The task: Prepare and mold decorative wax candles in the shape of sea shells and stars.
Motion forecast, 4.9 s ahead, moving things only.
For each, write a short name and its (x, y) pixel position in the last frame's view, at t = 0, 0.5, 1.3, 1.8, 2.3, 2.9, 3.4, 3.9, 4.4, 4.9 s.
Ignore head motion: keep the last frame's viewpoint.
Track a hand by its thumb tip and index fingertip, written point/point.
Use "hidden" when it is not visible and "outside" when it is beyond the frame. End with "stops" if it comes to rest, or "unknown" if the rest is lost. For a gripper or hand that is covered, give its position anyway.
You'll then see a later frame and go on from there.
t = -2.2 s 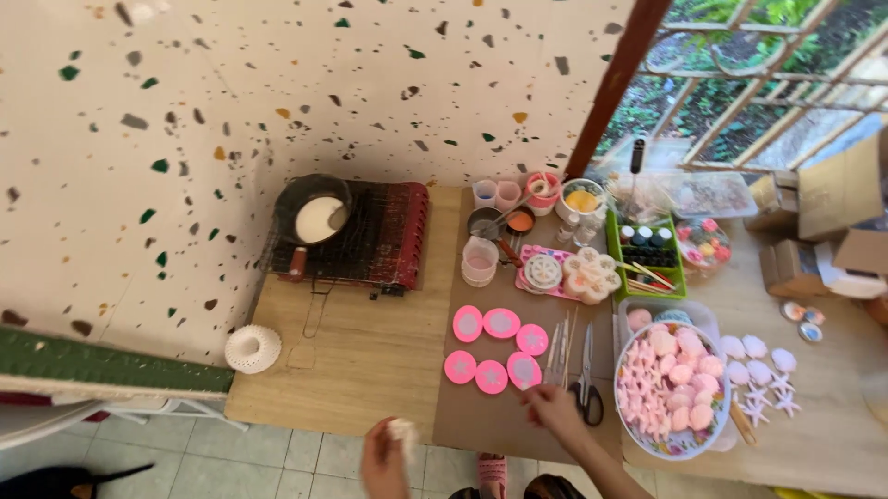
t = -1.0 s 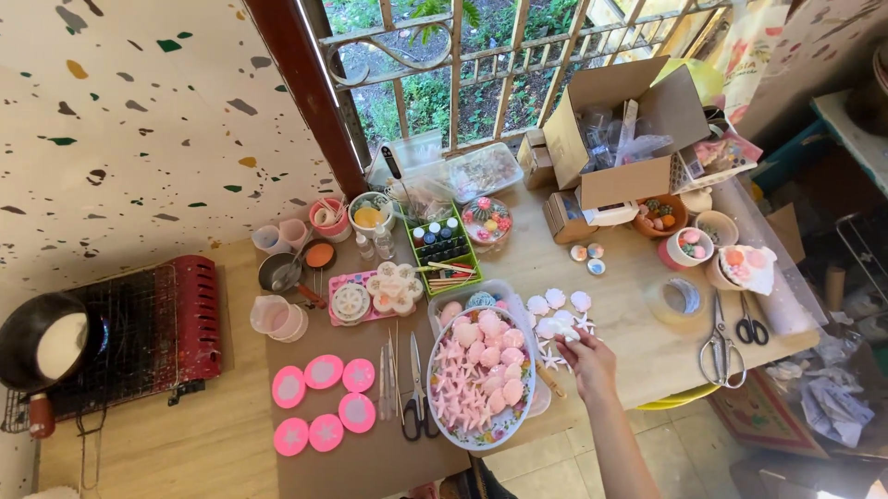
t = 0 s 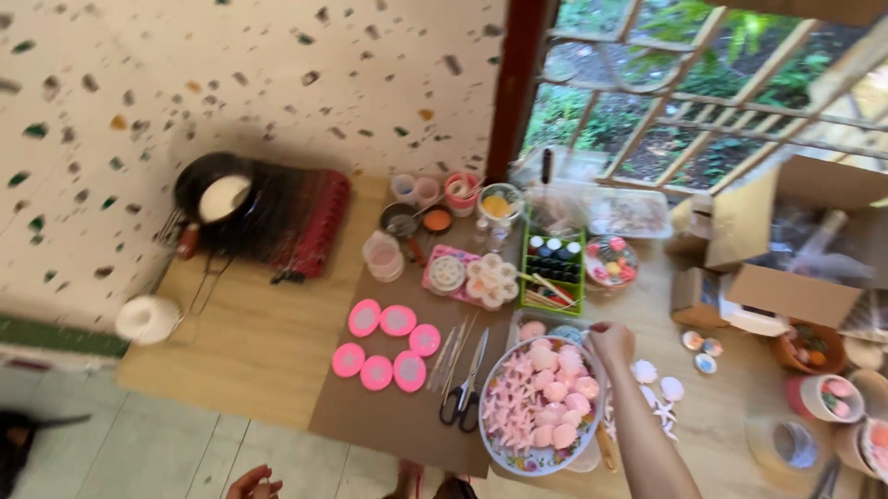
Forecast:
crumpled white tissue: (601, 346) (585, 329) stops
pink silicone shell mold: (409, 370) (409, 370) (407, 355) (360, 300) (341, 299) (333, 316) (359, 327) (345, 339) (342, 328) (331, 348)
lavender wax seashell: (409, 370) (409, 370) (406, 354) (362, 300) (341, 299) (334, 317) (361, 328) (348, 341) (345, 331) (334, 352)
left hand: (263, 467)/(261, 453) (267, 424)/(270, 413) (262, 338)/(267, 333) (327, 288)/(348, 272) (307, 269)/(330, 270) (314, 293)/(338, 285) (319, 301)/(341, 311) (311, 306)/(336, 318) (322, 296)/(336, 309) (335, 310)/(339, 328)
right hand: (589, 329)/(592, 325) (475, 345)/(473, 333) (402, 356)/(424, 348) (364, 314)/(387, 297) (376, 313)/(376, 302) (369, 318)/(365, 313) (412, 340)/(395, 344) (399, 344)/(380, 327) (351, 351)/(385, 316) (305, 380)/(331, 317)

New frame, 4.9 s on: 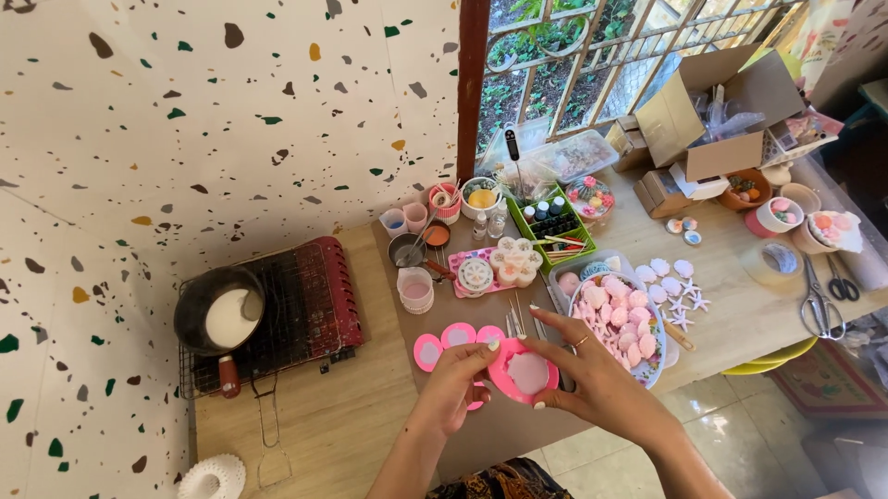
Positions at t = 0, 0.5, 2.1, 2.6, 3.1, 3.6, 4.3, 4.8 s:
pink silicone shell mold: (523, 371) (520, 371) (535, 296) (542, 372) (546, 414) (509, 370) (505, 358) (504, 381)
lavender wax seashell: (529, 373) (538, 381) (575, 359) (713, 288) (692, 270) (683, 268) stops
left hand: (490, 344)/(500, 358) (501, 349)/(506, 361) (490, 354)/(490, 328) unknown
right hand: (533, 406)/(520, 343) (544, 394)/(547, 372) (586, 368)/(597, 351) (704, 292)/(729, 277) (690, 276)/(702, 253) (704, 278)/(712, 268) (616, 308)/(616, 300) (485, 359)/(481, 321)

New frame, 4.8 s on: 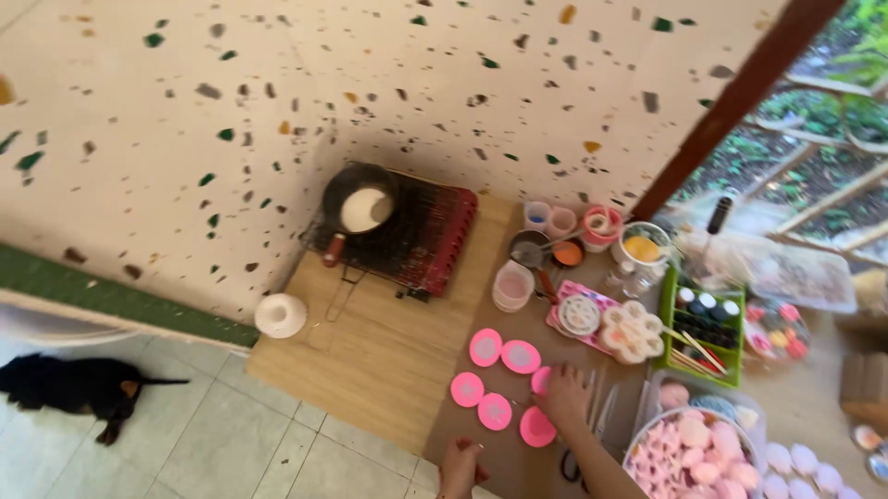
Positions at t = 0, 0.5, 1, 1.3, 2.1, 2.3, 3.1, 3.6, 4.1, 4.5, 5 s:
pink silicone starfish mold: (545, 381) (536, 380) (557, 414) (585, 437) (603, 476) (612, 452) (628, 473) (628, 479) (631, 468) (640, 470) (629, 463)
lavender wax starfish: (544, 381) (538, 380) (559, 413) (584, 434) (600, 471) (609, 445) (622, 465) (617, 468) (624, 463) (638, 462) (787, 486)
left hand: (478, 443)/(470, 438) (490, 404)/(493, 405) (544, 402)/(551, 400) (559, 407)/(573, 422) (590, 466)/(603, 411) (596, 435)/(603, 406) (602, 448)/(616, 453) (599, 425)/(615, 440) (602, 424)/(615, 438) (608, 430)/(614, 447) (593, 425)/(599, 437)
right hand: (532, 397)/(554, 363) (532, 394)/(549, 355) (585, 421)/(574, 416) (626, 453)/(610, 433) (650, 467)/(621, 450) (645, 462)/(622, 444) (683, 472)/(640, 452) outside/(685, 461) outside/(670, 496) (672, 494)/(689, 497) outside

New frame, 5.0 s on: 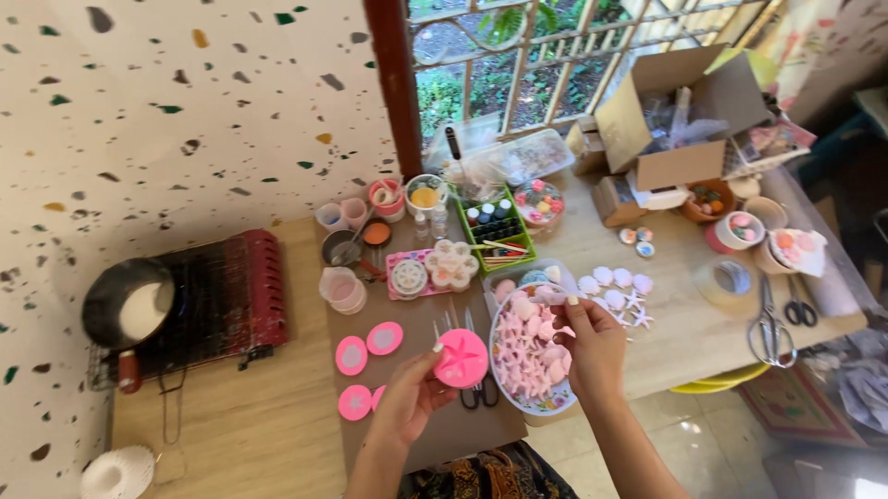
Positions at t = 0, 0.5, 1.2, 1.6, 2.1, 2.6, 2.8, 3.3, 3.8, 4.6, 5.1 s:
pink silicone starfish mold: (461, 358) (430, 365) (406, 349) (405, 341) stops
pink silicone shell mold: (384, 338) (384, 338) (384, 338) (384, 338) (368, 337) (362, 311) (402, 314) (455, 342) (458, 336) (470, 323) (473, 334)
lavender wax starfish: (558, 295) (644, 327) (631, 339) stops
lavender wax seashell: (384, 338) (384, 338) (384, 338) (384, 338) (374, 326) (363, 312) (402, 315) (455, 342) (456, 335) (472, 322) (475, 332)
left hand: (435, 351)/(447, 356) (403, 371)/(411, 370) (397, 351)/(383, 348) (404, 346)/(393, 341) (379, 349)/(361, 322) (376, 327)/(355, 308) (413, 347)/(393, 300) (424, 346)/(430, 312) (424, 321)/(438, 307) (433, 312)/(446, 301) (435, 315)/(452, 307)
right hand: (574, 302)/(563, 302) (654, 322)/(647, 327) (663, 370)/(657, 373) (668, 414)/(660, 413) (633, 403)/(628, 406) (615, 377)/(640, 359) (575, 329)/(578, 321) (496, 340)/(479, 328) (492, 352)/(482, 339) (511, 302)/(494, 300) (513, 318)/(491, 313)

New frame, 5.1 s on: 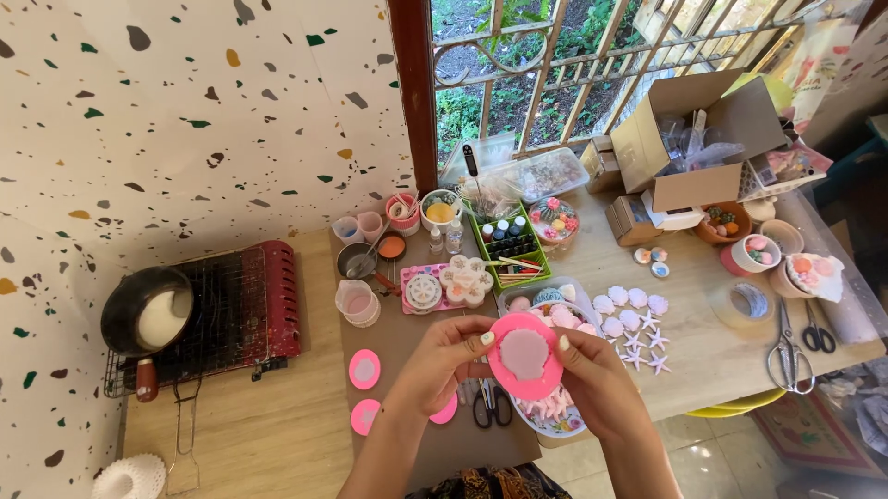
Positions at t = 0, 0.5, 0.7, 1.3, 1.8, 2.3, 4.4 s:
pink silicone shell mold: (524, 356) (516, 361) (520, 363) (527, 381) (518, 380) (502, 360) hidden
pink silicone shell mold: (364, 369) (364, 369) (364, 369) (364, 369) (364, 369) (364, 369) (384, 370)
lavender wax seashell: (524, 353) (513, 360) (518, 363) (527, 368) (555, 343) (678, 335) hidden
left hand: (488, 335)/(503, 328) (495, 321)/(508, 331) (500, 323)/(514, 333) (510, 343)/(521, 352) (503, 341)/(515, 348) (489, 338)/(497, 342) (401, 391)/(369, 355)
right hand: (562, 342)/(537, 335) (523, 403)/(542, 319) (526, 404)/(546, 321) (542, 399)/(538, 360) (581, 339)/(573, 330) (693, 344)/(694, 338) unknown

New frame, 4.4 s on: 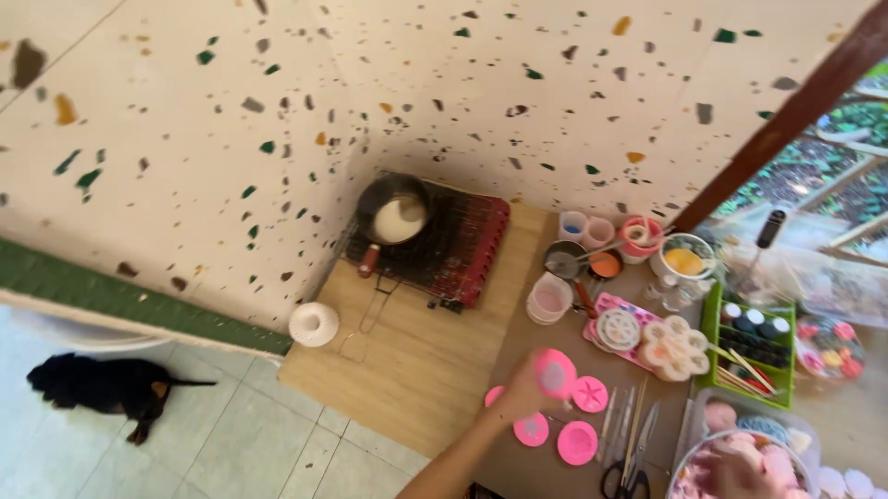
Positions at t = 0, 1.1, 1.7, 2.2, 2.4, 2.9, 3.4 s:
pink silicone shell mold: (555, 374) (458, 365) (500, 400) (611, 450) (638, 474) (657, 497) outside
lavender wax seashell: (552, 376) (449, 363) (494, 400) (616, 451) (646, 479) outside outside
left hand: (564, 407)/(549, 352) (443, 355)/(453, 360) (492, 380)/(494, 383) (595, 414)/(599, 412) (613, 417)/(619, 431) (637, 427)/(645, 451) (669, 448)/(664, 465)

